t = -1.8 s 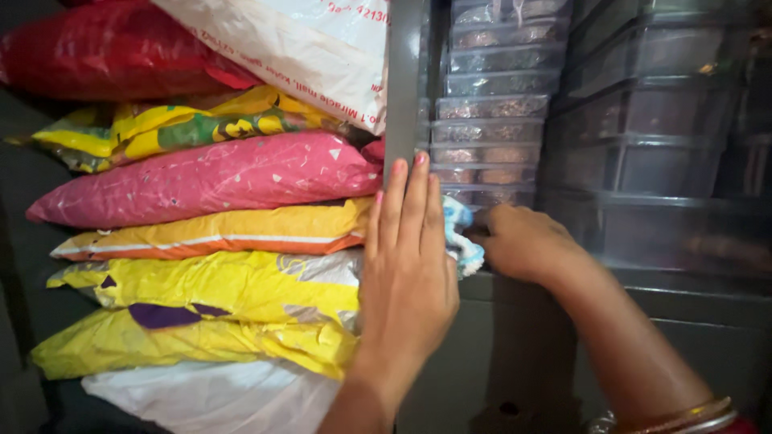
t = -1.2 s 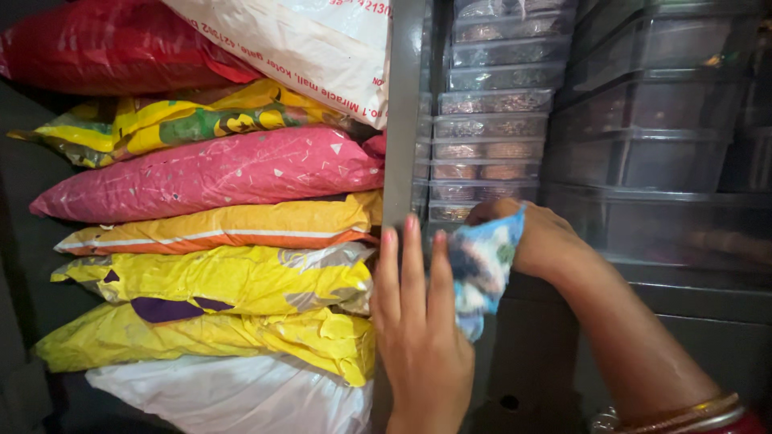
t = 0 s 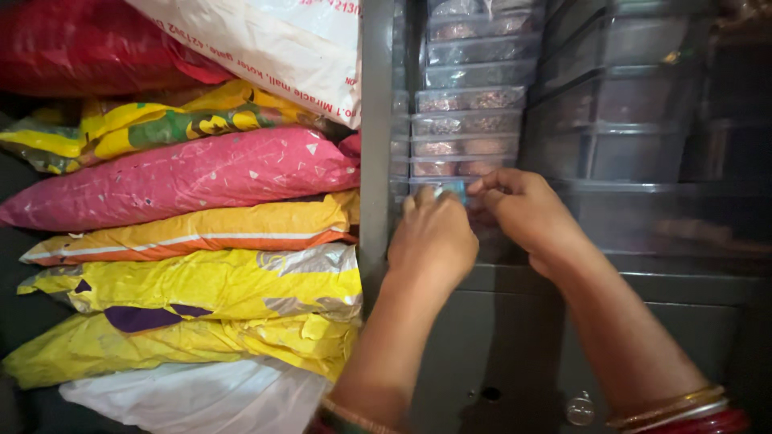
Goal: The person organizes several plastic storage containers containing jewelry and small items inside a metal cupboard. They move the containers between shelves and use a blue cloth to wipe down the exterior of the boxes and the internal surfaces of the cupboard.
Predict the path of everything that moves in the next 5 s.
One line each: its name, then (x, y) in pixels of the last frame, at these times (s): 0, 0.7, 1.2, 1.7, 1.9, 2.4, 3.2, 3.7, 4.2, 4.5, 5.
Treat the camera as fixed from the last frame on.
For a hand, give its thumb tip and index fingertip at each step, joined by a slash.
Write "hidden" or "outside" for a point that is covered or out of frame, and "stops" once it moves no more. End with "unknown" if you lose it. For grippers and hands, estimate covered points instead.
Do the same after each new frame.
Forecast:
blue and white cloth: (452, 193) (452, 246) hidden hidden hidden (476, 230) (513, 225) (501, 268) (544, 286) (444, 327) (489, 301)
left hand: (463, 229)/(453, 200) (436, 154)/(449, 157) (450, 145)/(444, 156) (474, 157)/(443, 166) (468, 152)/(454, 172) (476, 155)/(470, 201) (502, 188)/(474, 226) (504, 179)/(482, 233) (511, 196)/(479, 231) (513, 204)/(481, 245) (514, 206)/(487, 231)
right hand: (480, 193)/(469, 194) (458, 236)/(446, 209) (451, 243)/(442, 236) (436, 251)/(422, 236) (483, 254)/(474, 248) (465, 258)/(476, 249) (500, 249)/(513, 252) (472, 329)/(460, 284) (503, 355)/(493, 306) (416, 409)/(403, 367) (442, 371)/(433, 322)

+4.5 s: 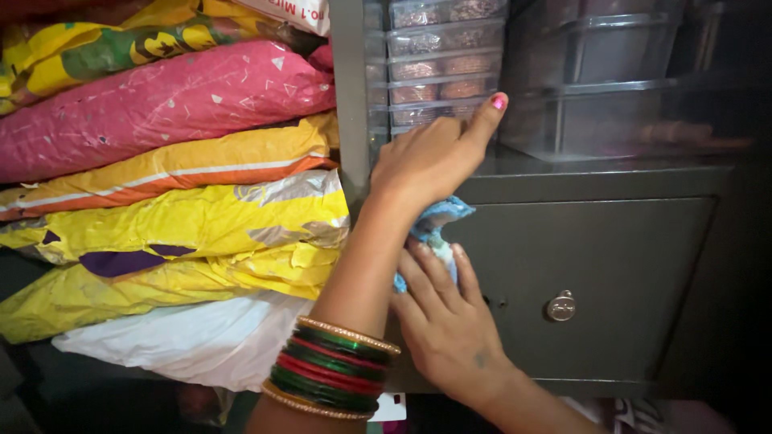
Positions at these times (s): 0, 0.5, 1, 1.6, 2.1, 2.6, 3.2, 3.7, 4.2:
blue and white cloth: (432, 239) (476, 208) (527, 196) (552, 194) (542, 228) (516, 223) (539, 231) (560, 237) (540, 262)
left hand: (499, 99)/(466, 157) (500, 101)/(471, 142) (508, 105)/(475, 148) (470, 222)/(479, 171) (432, 262)/(444, 209) (434, 275)/(436, 228) (427, 286)/(434, 241) (439, 302)/(435, 241) (437, 304)/(446, 252)
right hand: (408, 317)/(393, 279) (431, 281)/(420, 233) (462, 267)/(468, 212) (486, 260)/(496, 206) (477, 278)/(491, 230) (459, 269)/(466, 221) (488, 265)/(510, 222) (498, 266)/(526, 229) (480, 290)/(505, 250)

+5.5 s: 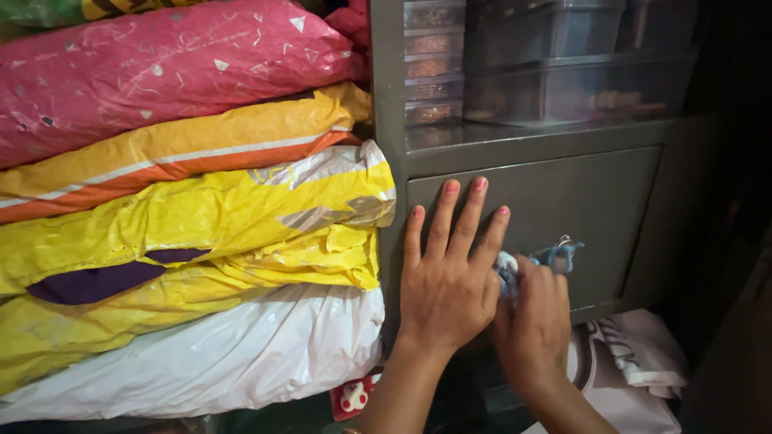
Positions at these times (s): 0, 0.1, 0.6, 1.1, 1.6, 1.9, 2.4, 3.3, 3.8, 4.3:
blue and white cloth: (528, 263) (529, 265) (533, 261) (551, 276) (600, 157) (525, 169) (515, 183) (549, 185) (577, 181) (579, 181)
small grey metal locker door: (531, 244) (531, 244) (531, 244) (541, 252) (553, 256) (558, 262) (554, 263) (560, 270) stops
left hand: (491, 268)/(503, 210) (492, 268)/(503, 210) (490, 261)/(499, 206) (496, 205)/(483, 166) (516, 217)/(521, 163) (505, 222)/(474, 180) (485, 204)/(455, 173) (494, 202)/(508, 211) (491, 199)/(500, 198) (492, 201)/(501, 202)
right hand: (499, 293)/(513, 258) (496, 295)/(508, 258) (497, 287)/(511, 256) (524, 294)/(536, 273) (576, 203)/(569, 175) (529, 206)/(520, 192) (528, 190)/(515, 178) (554, 160)/(543, 162) (581, 144)/(575, 158) (581, 143)/(579, 162)

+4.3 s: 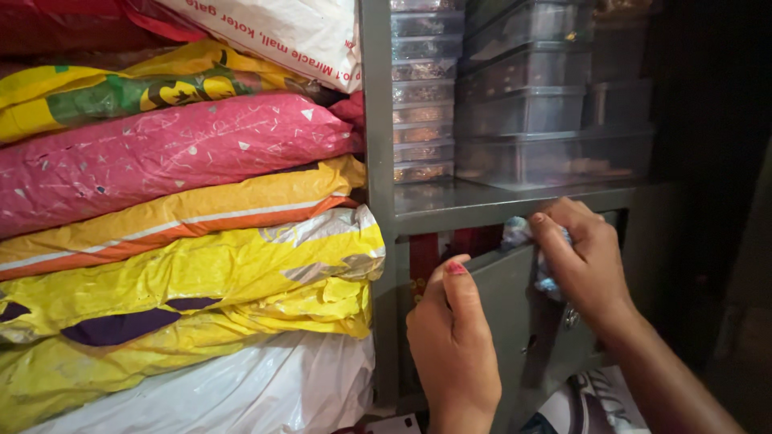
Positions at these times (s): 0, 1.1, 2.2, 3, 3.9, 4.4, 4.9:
blue and white cloth: (533, 246) (532, 244) (501, 261) (486, 248) (519, 289) (546, 305) (552, 324)
left hand: (453, 265)/(468, 263) (460, 266)/(472, 263) (457, 267)/(475, 280) (456, 271)/(482, 270) (447, 269)/(482, 255) (450, 271)/(484, 261) (445, 265)/(481, 262)
right hand: (531, 216)/(533, 230) (539, 216)/(534, 226) (509, 231)/(509, 243) (488, 283)/(500, 265) (476, 347)/(479, 336) (484, 356)/(495, 305) (486, 371)/(521, 318)

